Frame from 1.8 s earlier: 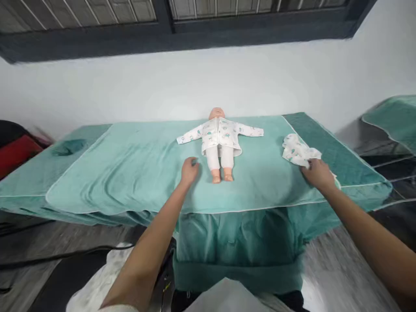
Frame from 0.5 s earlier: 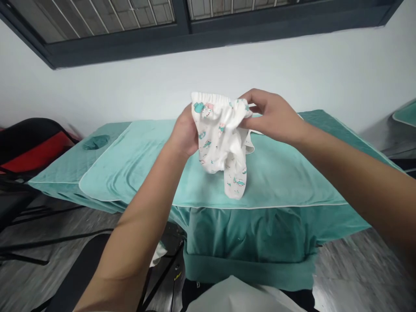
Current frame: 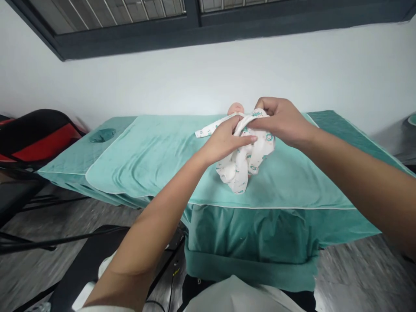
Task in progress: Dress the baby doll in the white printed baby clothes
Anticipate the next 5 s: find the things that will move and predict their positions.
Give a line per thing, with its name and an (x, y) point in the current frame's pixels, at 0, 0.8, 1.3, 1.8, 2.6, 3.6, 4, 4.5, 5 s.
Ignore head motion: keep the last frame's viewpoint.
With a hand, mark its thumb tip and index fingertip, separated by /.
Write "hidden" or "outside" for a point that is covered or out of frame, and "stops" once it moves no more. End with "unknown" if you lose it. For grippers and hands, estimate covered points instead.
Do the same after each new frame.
white printed baby pants: (243, 153) (254, 162) (245, 160) (245, 173) (244, 180) (244, 157) (239, 153) stops
left hand: (259, 133)/(250, 125) (260, 155)/(258, 150) (247, 150)/(248, 146) (247, 154)/(246, 155) (249, 165)/(250, 165) (241, 136)/(241, 135) (235, 137)/(234, 133) (236, 134)/(234, 133) (241, 140)/(240, 142)
right hand: (245, 125)/(257, 121) (257, 118)/(248, 127) (250, 127)/(241, 132) (254, 161)/(250, 163) (255, 165)/(252, 164) (256, 138)/(257, 139) (243, 143)/(242, 137) (241, 131)/(241, 134) (239, 130)/(242, 134)

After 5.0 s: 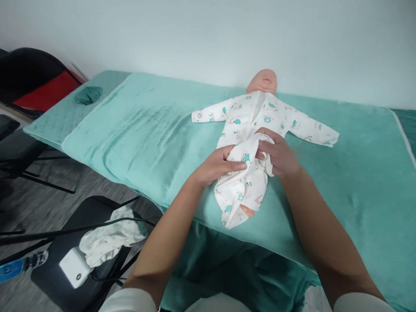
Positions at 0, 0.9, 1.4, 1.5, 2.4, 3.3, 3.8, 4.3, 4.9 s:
white printed baby pants: (243, 180) (248, 177) (245, 178) (248, 176) (246, 197) (241, 197) (239, 191) (236, 177) (237, 174)
left hand: (249, 165)/(249, 158) (251, 160)/(250, 156) (251, 160)/(250, 155) (254, 172)/(250, 164) (235, 208)/(232, 206) (223, 196)/(225, 186) (217, 177)/(218, 179) (217, 153)/(222, 148) (221, 140)/(224, 132)
right hand: (252, 142)/(256, 145) (248, 144)/(244, 141) (245, 154)/(238, 145) (247, 151)/(241, 139) (240, 174)/(238, 174) (238, 176)/(240, 178) (236, 182)/(239, 177) (241, 163)/(246, 163) (232, 170)/(233, 152)

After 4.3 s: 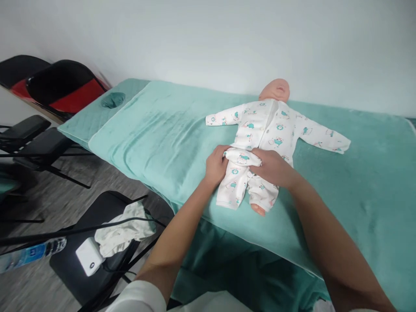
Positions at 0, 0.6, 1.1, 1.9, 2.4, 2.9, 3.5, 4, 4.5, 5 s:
left hand: (228, 155)/(233, 150) (232, 143)/(235, 135) (233, 144)/(236, 141) (253, 151)/(256, 139) (241, 130)/(244, 125) (211, 131)/(208, 130) (239, 151)/(237, 154) (234, 167)/(234, 160) (234, 168)/(230, 166) (229, 158)/(231, 164)
right hand: (252, 165)/(256, 165) (242, 170)/(244, 154) (250, 159)/(250, 158) (267, 154)/(268, 150) (282, 141)/(282, 146) (340, 178)/(335, 170) (271, 175)/(278, 172) (273, 176)/(278, 176) (288, 154)/(291, 158) (278, 153)/(279, 162)

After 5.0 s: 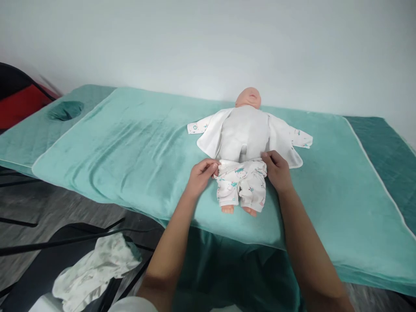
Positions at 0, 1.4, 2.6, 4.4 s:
white printed baby pants: (242, 182) (242, 171) stops
left hand: (218, 165)/(220, 170) (221, 134)/(217, 138) (228, 157)/(227, 151) unknown
right hand: (262, 154)/(263, 162) (264, 155)/(269, 160) (262, 169)/(263, 168) (262, 148)/(266, 144)

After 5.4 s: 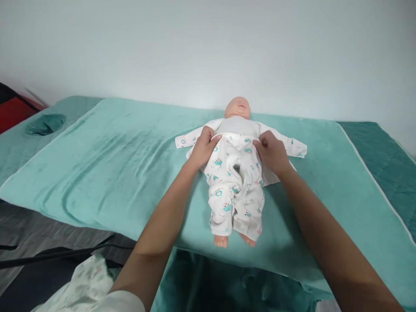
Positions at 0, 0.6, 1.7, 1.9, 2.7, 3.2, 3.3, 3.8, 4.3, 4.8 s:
white printed baby pants: (236, 182) (235, 176) (238, 173) (236, 171) (237, 170) (239, 170) (240, 170) (236, 167) (236, 167) (239, 169)
baby doll: (237, 162) (235, 159) (238, 158) (237, 157) (236, 157) (238, 156) stops
left hand: (220, 137)/(212, 140) (218, 124)/(214, 129) (220, 125)/(226, 121) (218, 129)/(227, 121) (216, 143)/(219, 137) unknown
right hand: (254, 143)/(261, 145) (250, 129)/(253, 133) (250, 124)/(248, 123) (251, 127)/(244, 124) (254, 144)/(252, 147) (253, 149)/(251, 146) (254, 148)/(252, 146) (252, 144)/(250, 141) (246, 145)/(246, 137) (253, 139)/(250, 136)

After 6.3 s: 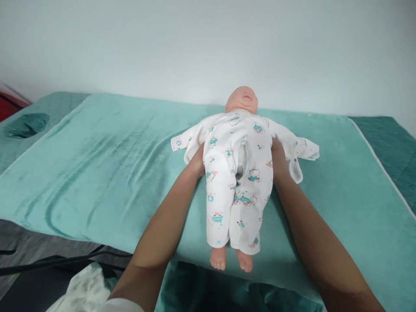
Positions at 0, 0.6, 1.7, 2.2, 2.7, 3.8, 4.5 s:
white printed baby pants: (237, 178) (237, 174) (236, 175) (235, 187) (235, 185) (236, 180) (236, 180)
baby doll: (239, 159) (238, 158) (235, 180) stops
left hand: (221, 139)/(222, 142) (215, 140)/(219, 139) (206, 184)/(212, 179) (204, 180)/(209, 172) (210, 180)/(215, 172) (216, 175)/(216, 177) (207, 188)/(206, 189)
right hand: (254, 143)/(252, 141) (260, 139)/(256, 139) (227, 232)/(226, 228) (234, 273)/(229, 269) (249, 255)/(245, 254) (263, 193)/(258, 193) (260, 201)/(255, 200)

